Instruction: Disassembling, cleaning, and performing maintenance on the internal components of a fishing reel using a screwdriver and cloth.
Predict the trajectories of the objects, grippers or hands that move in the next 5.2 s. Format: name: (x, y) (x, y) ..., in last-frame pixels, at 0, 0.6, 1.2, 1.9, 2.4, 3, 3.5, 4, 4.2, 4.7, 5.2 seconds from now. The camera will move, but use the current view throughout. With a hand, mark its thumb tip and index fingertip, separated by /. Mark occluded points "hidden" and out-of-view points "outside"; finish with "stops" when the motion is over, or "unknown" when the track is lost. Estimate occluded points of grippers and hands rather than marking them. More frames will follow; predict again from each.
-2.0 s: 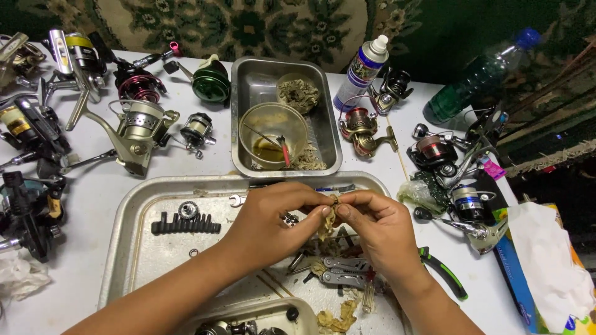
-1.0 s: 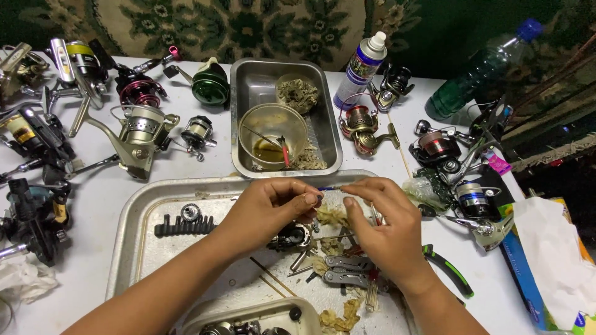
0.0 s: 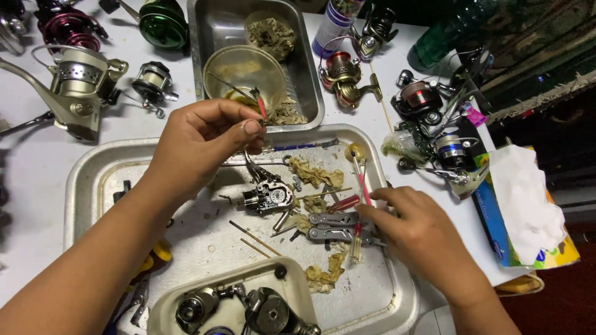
clear-handled screwdriver with red collar: (359, 230) (356, 236) (467, 163) (423, 149) (430, 152) (424, 158) (406, 152) (323, 151) (308, 154) (317, 151) (354, 151)
tiny metal screw: (264, 124) (263, 124) (272, 136) (272, 136) (276, 139) (279, 143) (289, 167) (283, 189) (280, 192) (280, 190) (278, 166)
left hand: (258, 129)/(260, 125) (257, 127)/(259, 126) (265, 137)/(276, 141) (265, 136)/(274, 140) (267, 142)/(278, 142) (271, 146)/(279, 143) (284, 170)/(288, 167) (265, 191)/(283, 186) (265, 195)/(281, 192) (274, 197)/(275, 193) (274, 173)/(278, 168)
right hand: (381, 224)/(362, 207) (356, 251)/(351, 240) (479, 176)/(493, 145) (450, 164)/(464, 141) (460, 166)/(474, 139) (455, 173)/(473, 150) (429, 158)/(449, 133) (349, 155)/(351, 135) (332, 160)/(334, 141) (345, 158)/(348, 138) (381, 162)/(390, 140)

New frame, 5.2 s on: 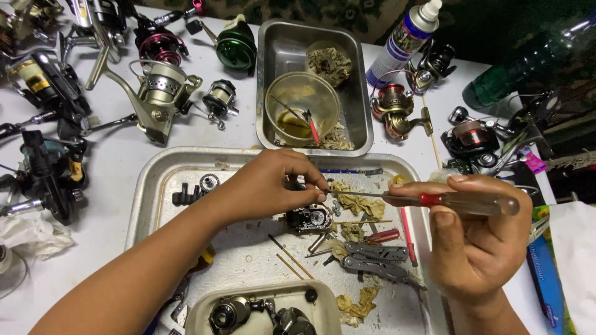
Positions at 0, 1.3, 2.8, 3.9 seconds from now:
clear-handled screwdriver with red collar: (428, 199) (439, 185) (364, 196) (362, 196)
tiny metal screw: (328, 191) (329, 190) (324, 215) hidden
left hand: (323, 196)/(327, 192) (327, 198)/(331, 191) (306, 217)/(315, 218) (312, 222)/(312, 219)
right hand: (442, 207)/(454, 186) (462, 191)/(471, 144) (373, 202)/(371, 169) (372, 201)/(366, 168)

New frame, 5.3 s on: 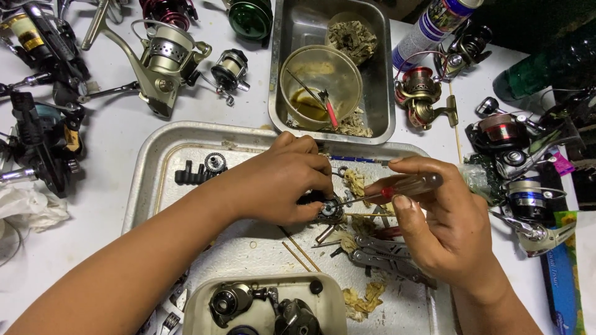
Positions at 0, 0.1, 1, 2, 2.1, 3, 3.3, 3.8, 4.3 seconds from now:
clear-handled screwdriver with red collar: (387, 193) (387, 193) (386, 192) (388, 209) (391, 204) (387, 199) (389, 198) (389, 194) (389, 201)
left hand: (321, 210)/(323, 202) (321, 210)/(323, 202) (314, 229)/(327, 201) (314, 229)/(326, 199) (315, 229)/(326, 198) stops
right hand: (399, 197)/(396, 166) (398, 197)/(395, 167) (385, 202)/(416, 166) (388, 216)/(403, 188) (381, 211)/(405, 186) (383, 205)/(406, 182) (382, 207)/(411, 181) (391, 207)/(399, 170) (385, 205)/(399, 195)

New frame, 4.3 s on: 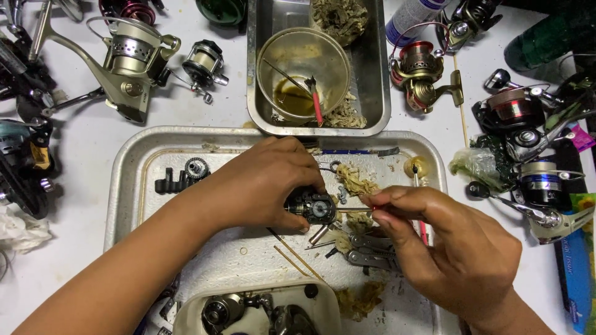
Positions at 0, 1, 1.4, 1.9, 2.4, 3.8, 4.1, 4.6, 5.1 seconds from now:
clear-handled screwdriver with red collar: (379, 208) (383, 217) (384, 218) (474, 222) (469, 217) (408, 222) (400, 223) (384, 220) (384, 218)
left hand: (304, 232)/(319, 193) (304, 233)/(323, 185) (305, 235)/(324, 187) (306, 235)/(314, 207) (305, 236)/(316, 209) (304, 234)/(312, 216) (304, 234)/(312, 215) (304, 236)/(310, 202) (305, 236)/(310, 201)
right hand: (376, 213)/(390, 203) (395, 223)/(405, 219) (397, 226)/(407, 211) (507, 223)/(543, 200) (500, 217)/(531, 200) (431, 229)/(450, 201) (417, 233)/(435, 202) (389, 229)/(404, 218) (399, 229)/(398, 216)

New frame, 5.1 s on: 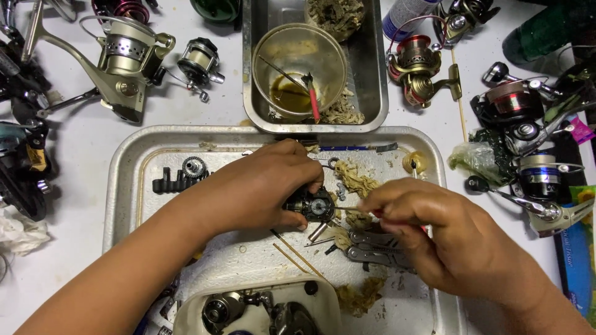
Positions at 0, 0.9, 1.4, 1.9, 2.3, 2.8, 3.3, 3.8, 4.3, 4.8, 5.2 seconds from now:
clear-handled screwdriver with red collar: (382, 215) (377, 218) (467, 216) (365, 199) (366, 203) (362, 202) (367, 203) (412, 202) (399, 214) (418, 203) (376, 207)
opened black fishing reel body: (311, 205) (311, 207) (311, 206) (304, 200) (304, 200) (304, 199) (305, 200) (311, 205) (321, 202) (332, 210) (318, 237)
left hand: (303, 235)/(308, 199) (302, 235)/(304, 204) (300, 235)/(312, 190) (298, 237)/(313, 182) (299, 236)/(314, 181) (298, 235)/(313, 181) (299, 235)/(313, 180) (303, 237)/(319, 182) (309, 242)/(332, 171) (343, 236)/(346, 161) (321, 209)/(361, 189)
right hand: (397, 226)/(395, 213) (376, 231)/(392, 216) (471, 220)/(509, 183) (328, 213)/(329, 211) (325, 212)/(334, 210) (328, 214)/(335, 214) (332, 215)/(319, 201) (371, 200)/(361, 179) (347, 208)/(349, 191) (365, 199)/(357, 198) (350, 216)/(328, 212)

